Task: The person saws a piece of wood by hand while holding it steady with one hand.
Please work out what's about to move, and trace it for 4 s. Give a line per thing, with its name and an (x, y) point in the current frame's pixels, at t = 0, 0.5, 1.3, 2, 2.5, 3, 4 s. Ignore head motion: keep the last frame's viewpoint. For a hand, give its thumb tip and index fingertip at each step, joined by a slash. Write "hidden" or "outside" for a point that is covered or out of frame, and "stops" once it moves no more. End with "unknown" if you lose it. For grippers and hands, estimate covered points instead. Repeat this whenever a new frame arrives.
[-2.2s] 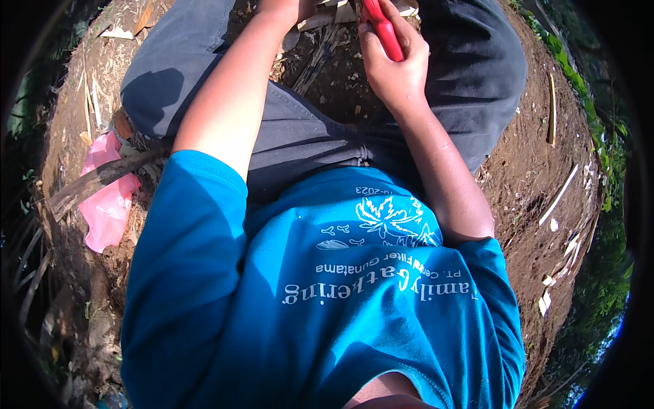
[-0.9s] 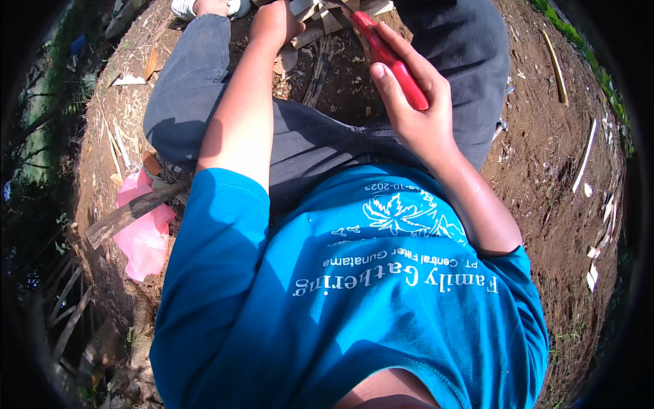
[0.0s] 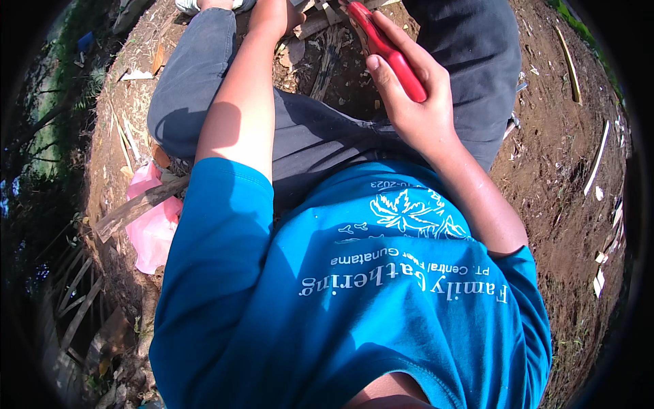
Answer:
hand saw with red handle: (370, 29) (369, 16) (380, 48) (386, 41) outside outside (388, 41)
left hand: (298, 15)/(288, 12) (304, 3)/(304, 5) (297, 15)/(286, 8) (305, 16)/(291, 4) (304, 14)/(291, 6) (304, 11)/(295, 5) (297, 12)/(291, 13)
right hand: (371, 64)/(375, 23) (349, 12)/outside (392, 95)/(403, 45) (411, 100)/(413, 41) outside outside (413, 101)/(419, 45)

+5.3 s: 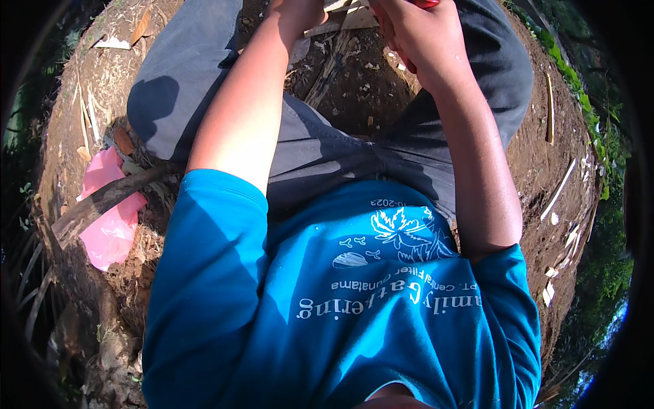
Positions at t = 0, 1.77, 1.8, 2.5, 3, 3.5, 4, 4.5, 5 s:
hand saw with red handle: (421, 4) (387, 6) (381, 10) (385, 60) (416, 56) (391, 14) (436, 103) (398, 25) (400, 14)
small pale piece of wood: (337, 5) (332, 6) (327, 6) outside outside (339, 5) (337, 5) stops
left hand: (320, 5)/outside (318, 3)/outside (316, 4)/outside (331, 14)/(321, 6) outside (332, 10)/(320, 4) outside (336, 4)/(328, 1) (330, 3)/outside
right hand: outside (372, 3)/outside (371, 10)/outside (382, 96)/(405, 36) (446, 102)/(444, 60) (392, 4)/outside (459, 150)/(467, 105) (411, 45)/(418, 22) outside

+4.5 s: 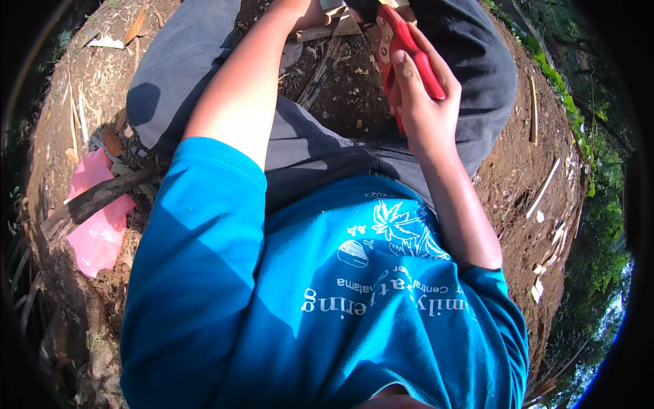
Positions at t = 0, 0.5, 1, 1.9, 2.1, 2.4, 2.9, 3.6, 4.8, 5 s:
hand saw with red handle: (390, 33) (393, 23) (421, 101) (385, 27) (399, 41) (439, 108) (399, 54) (390, 33) (384, 37) (406, 49)
left hand: (330, 10)/(322, 7) (324, 9)/(315, 6) (306, 5)/(298, 5) (311, 7)/(305, 5) (313, 2)/(308, 0) (305, 5)/(302, 6) (307, 2)/(301, 3) (307, 2)/(301, 4) (313, 3)/(311, 3) (316, 4)/(311, 4)
right hand: (402, 52)/(409, 30) (374, 8)/outside (447, 148)/(451, 106) (367, 16)/outside (403, 53)/(412, 29) (466, 149)/(469, 106) (406, 75)/(415, 47) (377, 21)/(384, 3) (375, 29)/(382, 9) (401, 24)/(393, 3)

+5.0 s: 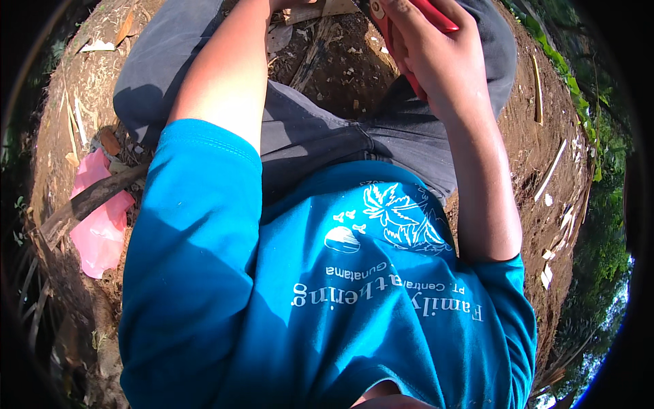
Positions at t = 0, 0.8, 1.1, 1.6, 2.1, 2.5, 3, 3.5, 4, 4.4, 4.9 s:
hand saw with red handle: (396, 14) (372, 6) (376, 11) outside outside outside outside outside (398, 6) (433, 68) (373, 4)
right hand: outside (357, 4)/outside outside outside outside outside (419, 18)/outside (410, 32)/(413, 0) (413, 43)/(415, 7) (459, 125)/(461, 72) outside

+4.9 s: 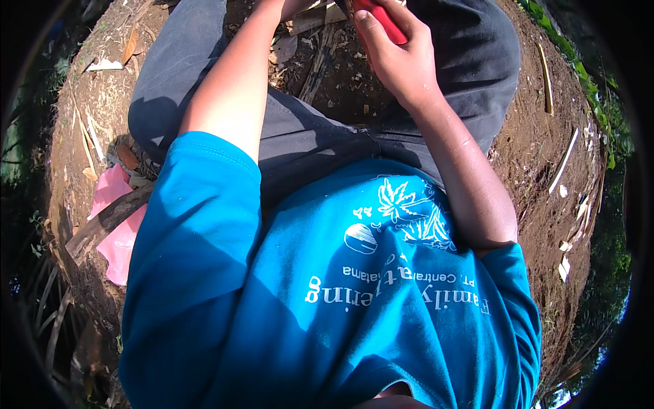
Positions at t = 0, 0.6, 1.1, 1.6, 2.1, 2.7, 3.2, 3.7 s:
hand saw with red handle: (372, 14) (385, 43) (368, 11) (433, 56) outside (441, 62) outside (434, 78)
small pale piece of wood: (315, 5) (307, 11) (318, 3) (315, 6) outside stops
left hand: outside outside outside outside outside/(293, 1) outside stops
right hand: (359, 12)/outside (409, 76)/(411, 39) (354, 11)/outside (469, 113)/(464, 66) outside (484, 114)/(480, 71) outside (472, 129)/(475, 82)

